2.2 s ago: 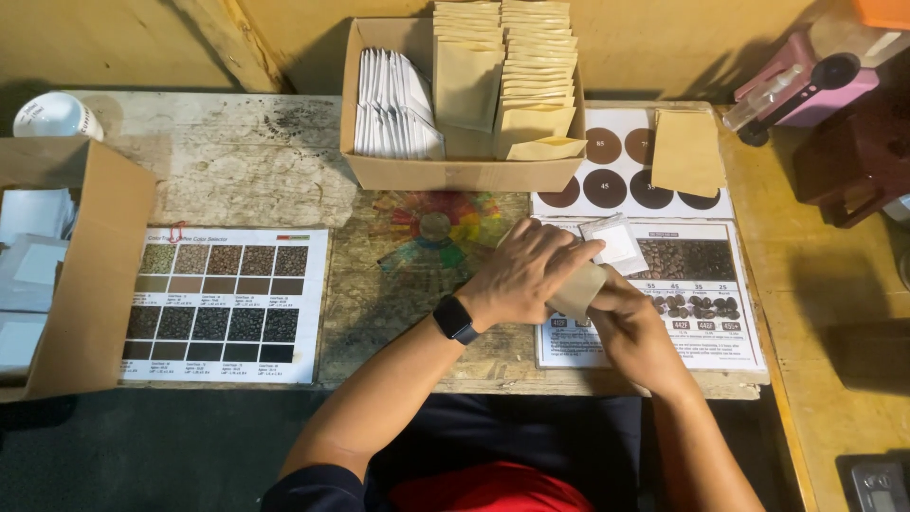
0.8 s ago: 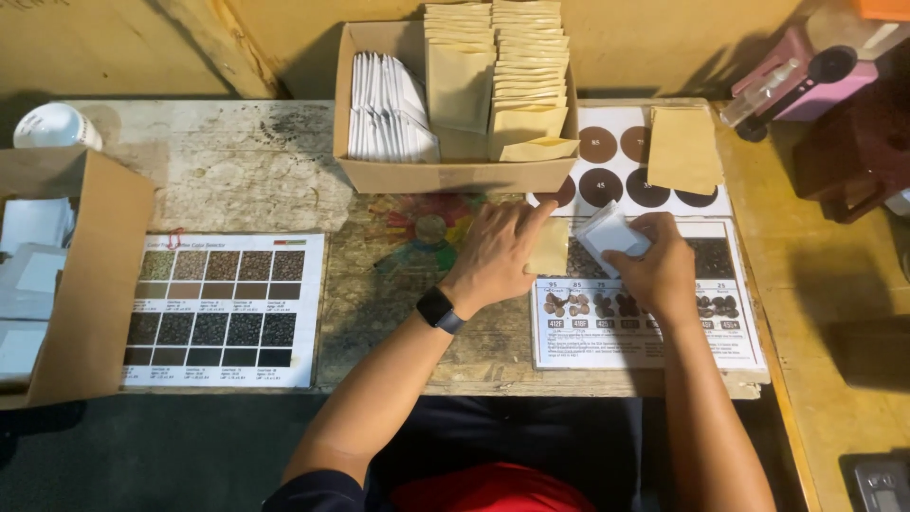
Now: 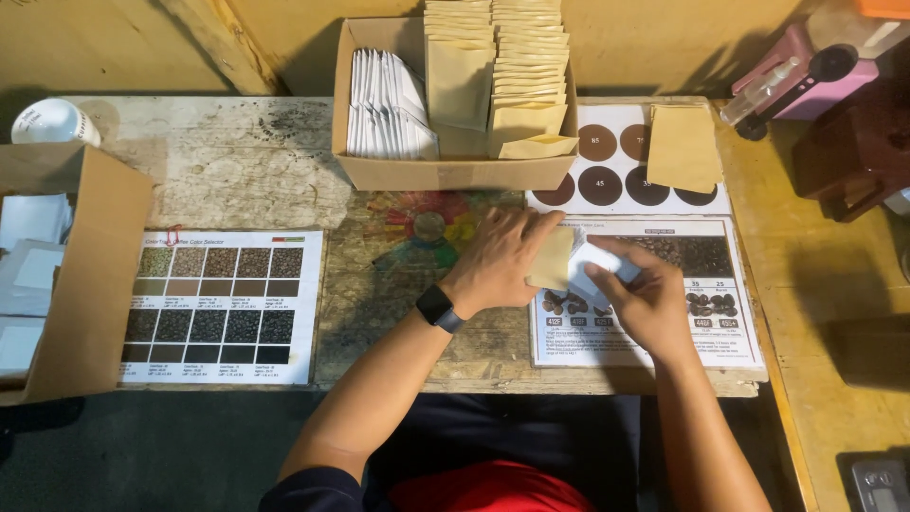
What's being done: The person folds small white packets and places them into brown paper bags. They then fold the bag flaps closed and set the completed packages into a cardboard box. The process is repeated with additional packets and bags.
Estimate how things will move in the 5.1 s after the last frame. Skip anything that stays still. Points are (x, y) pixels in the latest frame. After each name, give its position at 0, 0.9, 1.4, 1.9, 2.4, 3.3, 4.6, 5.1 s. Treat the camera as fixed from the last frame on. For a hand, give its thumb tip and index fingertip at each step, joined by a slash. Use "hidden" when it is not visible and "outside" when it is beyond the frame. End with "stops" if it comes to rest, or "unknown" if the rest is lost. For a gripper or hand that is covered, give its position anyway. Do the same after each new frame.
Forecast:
right hand: (577, 269)/(584, 245) (579, 250)/(585, 241) (580, 249)/(580, 241) (573, 253)/(585, 239) (573, 249)/(576, 246) (584, 251)/(583, 249) (586, 256)/(587, 250) (579, 249)/(592, 269)

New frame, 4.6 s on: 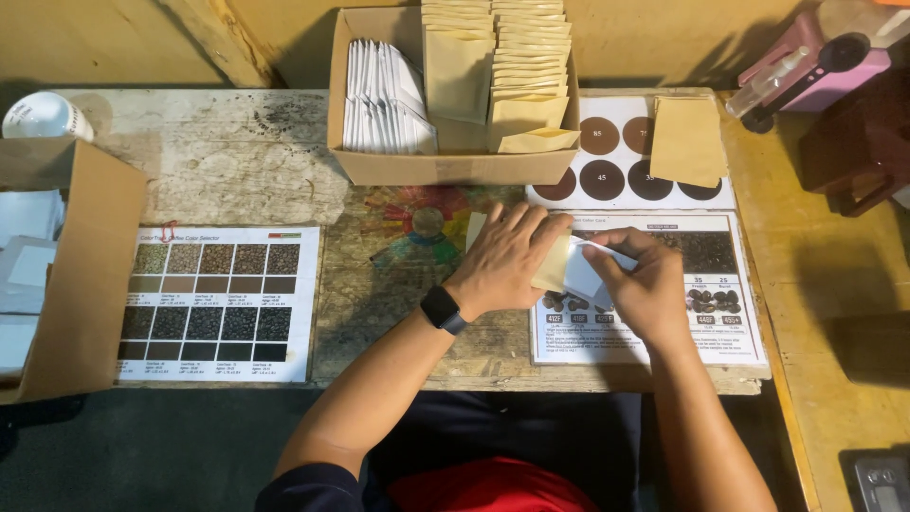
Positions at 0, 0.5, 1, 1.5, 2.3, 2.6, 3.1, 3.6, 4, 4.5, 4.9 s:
brown paper bag: (535, 256) (532, 253) (531, 251) (535, 249) (512, 211) (515, 220) (529, 236) (551, 253) (527, 227) (514, 218) (521, 216)
small white packet: (593, 272) (587, 263) (580, 259) (576, 261) (549, 266) (545, 276) hidden hidden hidden hidden hidden
left hand: (533, 279)/(572, 218) (530, 281)/(568, 211) (524, 284)/(570, 208) (526, 281)/(574, 196) (517, 199)/(537, 165) (524, 221)/(553, 181) (538, 234)/(571, 195) (562, 248)/(597, 218) (527, 204)/(554, 187) (478, 246)/(452, 206) (479, 240)/(447, 205)
right hand: (586, 253)/(588, 246) (579, 246)/(593, 265) (580, 248)/(576, 274) (577, 258)/(567, 255) (554, 268)/(545, 285) (544, 273)/(536, 284) (552, 277)/(543, 275) (557, 276)/(553, 278) (579, 272)/(599, 257) (399, 302)/(428, 264) (392, 298)/(442, 284)

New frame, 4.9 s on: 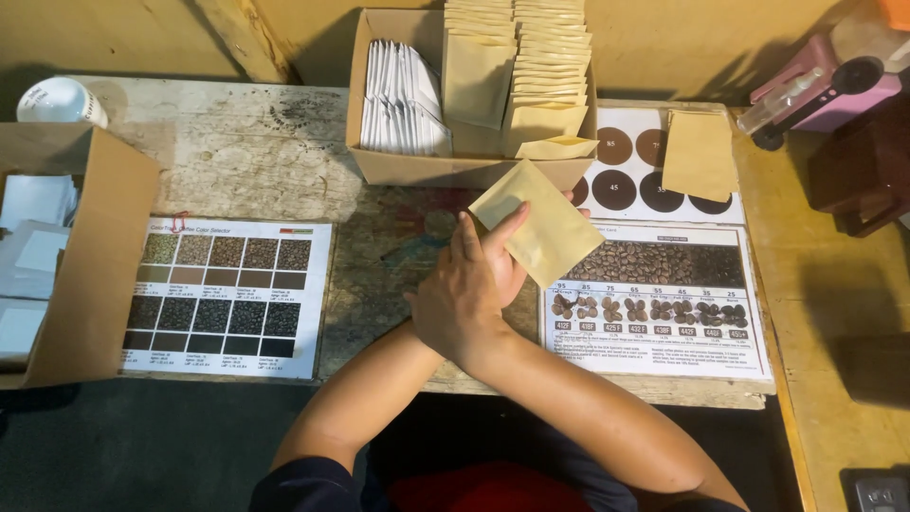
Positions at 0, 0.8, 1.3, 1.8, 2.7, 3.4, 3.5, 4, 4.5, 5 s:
brown paper bag: (536, 223) (529, 219) (552, 238) (581, 243) (576, 226) (558, 233) (553, 229) (553, 232) (572, 201) (584, 188)
left hand: (492, 245)/(462, 209) (532, 205)/(549, 194) (568, 242)/(577, 228) (570, 280)/(569, 241) (547, 223)/(553, 225) (548, 215)/(544, 229) (540, 213)/(535, 222) (543, 209)/(540, 217) (556, 220)/(552, 225) (552, 215)/(550, 244)
right hand: (403, 299)/(452, 287) (403, 303)/(422, 267) (576, 236)/(578, 240) (608, 239)/(642, 274) (602, 239)/(599, 233) (570, 220)/(564, 227) (563, 214)/(559, 224) (581, 215)/(567, 226) (572, 215)/(562, 224) (570, 228)/(564, 252)

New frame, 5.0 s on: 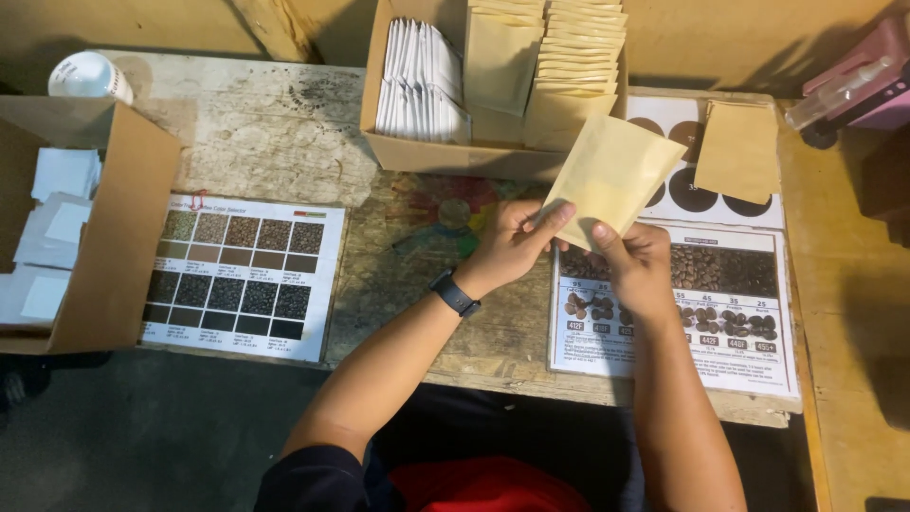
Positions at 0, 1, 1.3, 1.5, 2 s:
brown paper bag: (610, 182) (608, 216) (600, 224) (583, 233) (570, 237)
left hand: (573, 210)/(569, 240) (588, 245)/(581, 251) (588, 237)/(575, 245) (581, 226)/(571, 234) (570, 216)/(565, 222)
right hand: (593, 224)/(585, 249) (624, 220)/(606, 229) (627, 223)/(614, 227) (604, 228)/(596, 239) (599, 231)/(583, 247)

